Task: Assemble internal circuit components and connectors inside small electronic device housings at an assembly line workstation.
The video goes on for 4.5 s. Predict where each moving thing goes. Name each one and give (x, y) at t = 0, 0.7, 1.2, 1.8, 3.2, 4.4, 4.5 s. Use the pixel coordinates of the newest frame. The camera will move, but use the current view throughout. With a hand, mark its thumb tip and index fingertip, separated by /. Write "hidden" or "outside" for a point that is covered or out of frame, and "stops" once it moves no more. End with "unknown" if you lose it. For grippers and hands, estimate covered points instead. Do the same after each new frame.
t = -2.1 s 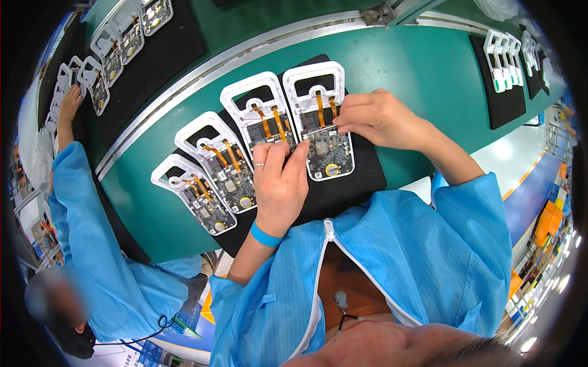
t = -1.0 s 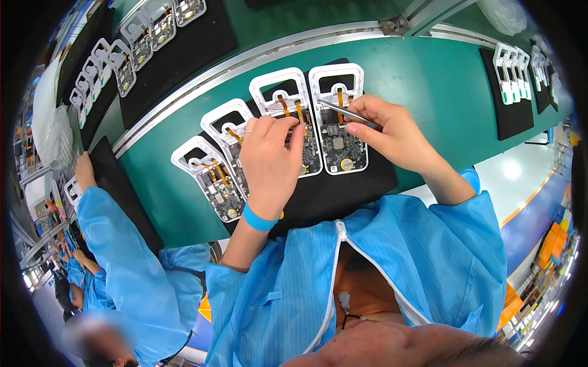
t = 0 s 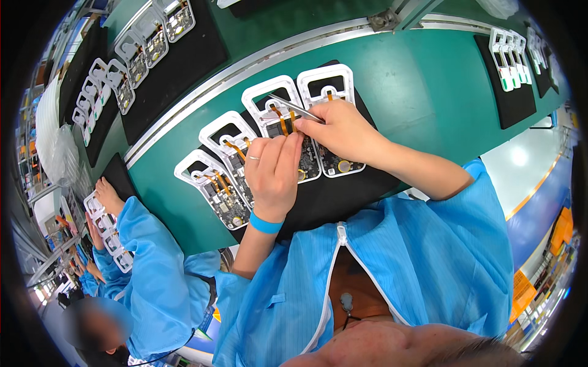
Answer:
left hand: (297, 141)/(294, 134) (297, 154)/(298, 144) (302, 155)/(302, 143) unknown
right hand: (300, 126)/(315, 133) (299, 123)/(309, 124) (300, 121)/(312, 122) (302, 123)/(310, 121) (308, 126)/(313, 128) (309, 138)/(312, 128) (309, 137)/(312, 127)

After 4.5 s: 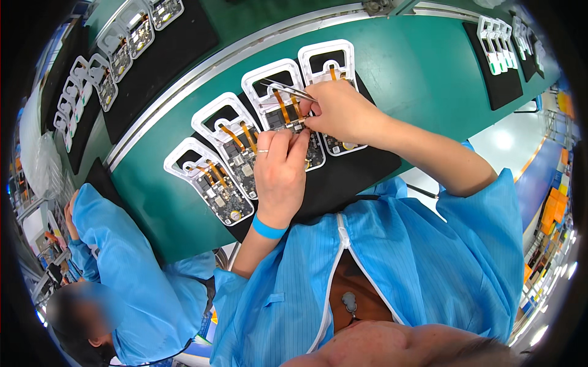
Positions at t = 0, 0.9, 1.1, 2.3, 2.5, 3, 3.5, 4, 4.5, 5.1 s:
metal tweezers: (289, 91) (320, 100) (317, 109) (291, 128) (292, 127) (296, 121) (297, 123) (297, 124) (298, 124) (300, 114)
left hand: (294, 152)/(306, 132) (281, 114)/(280, 104) (275, 126)/(274, 117) (266, 140)/(255, 136) (266, 142)/(254, 139) (271, 153)/(270, 144) (279, 154)/(279, 141) (278, 156)/(276, 140) (276, 157)/(275, 141) (274, 162)/(273, 149)
right hand: (307, 121)/(310, 111) (327, 112)/(325, 108) (330, 119)/(333, 120) (300, 133)/(304, 132) (299, 129)/(304, 129) (303, 122)/(311, 120) (306, 121)/(314, 122) (308, 122)/(313, 121) (309, 125)/(313, 119) (314, 117)/(320, 105)

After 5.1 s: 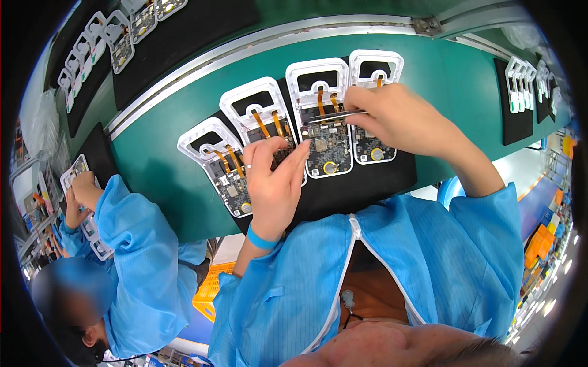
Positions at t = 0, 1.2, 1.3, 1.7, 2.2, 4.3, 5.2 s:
metal tweezers: (336, 115) (284, 117) (286, 117) (286, 117) (286, 114) (281, 124) (280, 125)
left hand: (299, 158)/(302, 145) (280, 154)/(279, 147) (282, 154)/(280, 147) unknown
right hand: (350, 121)/(358, 110) (290, 134)/(295, 128) (290, 133)/(296, 124) (286, 129)/(292, 121) (286, 129)/(294, 121) (290, 131)/(291, 127) (292, 136)/(294, 130)

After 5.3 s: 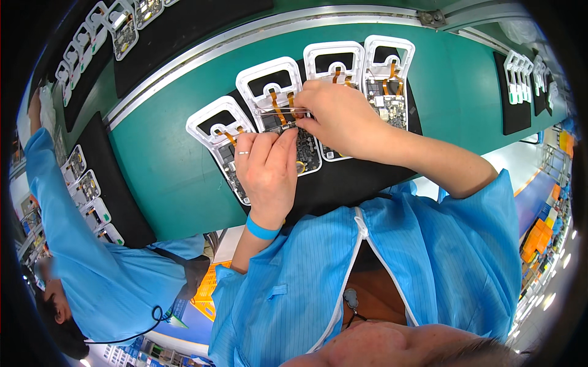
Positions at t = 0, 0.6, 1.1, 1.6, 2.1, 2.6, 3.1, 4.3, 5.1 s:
metal tweezers: (290, 110) (290, 108) (314, 101) (320, 102) (316, 110) (299, 129) (291, 134) (286, 130) (294, 123)
left hand: (292, 141)/(291, 132) (290, 140)/(291, 132) (287, 124)/(275, 125) (289, 129)/(288, 117) (281, 133)/(277, 132) (264, 142)/(251, 136) (258, 145)/(244, 137) (256, 143)/(248, 140) (263, 153)/(260, 145)
right hand: (304, 120)/(304, 114) (308, 122)/(306, 113) (318, 119)/(319, 99) (323, 116)/(325, 103) (322, 122)/(321, 109) (310, 136)/(314, 128) (299, 143)/(302, 140) (293, 134)/(295, 140) (304, 126)/(312, 121)

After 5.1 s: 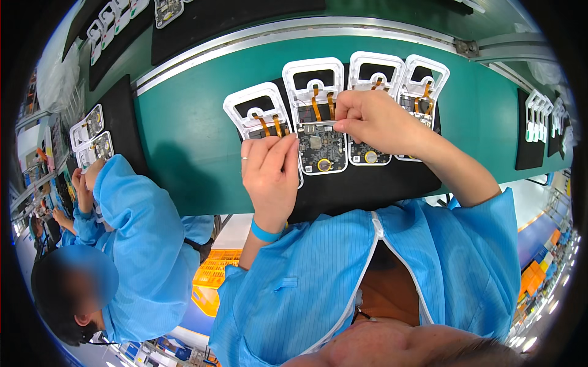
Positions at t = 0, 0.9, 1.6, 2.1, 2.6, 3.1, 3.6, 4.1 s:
metal tweezers: (328, 122) (327, 121) (326, 123) (343, 112) (303, 126) (297, 127) (278, 119) (282, 117)
left hand: (293, 145)/(292, 136) (302, 146)/(302, 134) (299, 146)/(301, 134) (279, 161)/(276, 152) (284, 152)/(274, 144) (278, 146)/(272, 139) (281, 151)/(275, 145) (288, 158)/(282, 148)
right hand: (338, 126)/(345, 124) (338, 122)/(343, 122) (339, 127)/(347, 119) (351, 122)/(356, 112) (310, 142)/(313, 134) (301, 141)/(306, 139) (282, 135)/(289, 138) (288, 132)/(297, 132)

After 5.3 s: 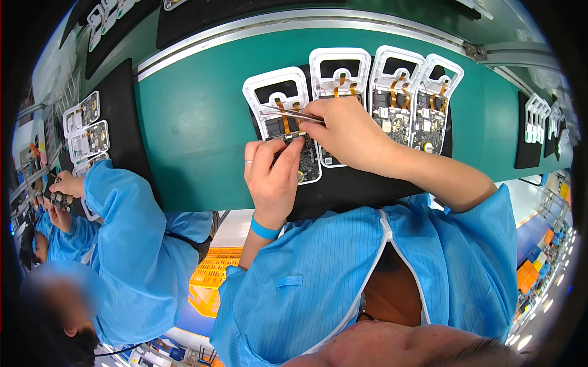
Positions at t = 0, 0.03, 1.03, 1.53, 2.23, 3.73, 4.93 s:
metal tweezers: (295, 114) (295, 114) (295, 117) (295, 117) (295, 117) (292, 123) (360, 124)
long orange ribbon cable: (285, 118) (285, 118) (285, 118) (285, 118) (285, 118) (285, 118) (280, 107)
right hand: (305, 127)/(311, 127) (305, 127)/(311, 127) (306, 127)/(314, 129) (308, 127)/(314, 128) (307, 127)/(314, 128) (303, 134)/(308, 120) (365, 135)/(368, 129)

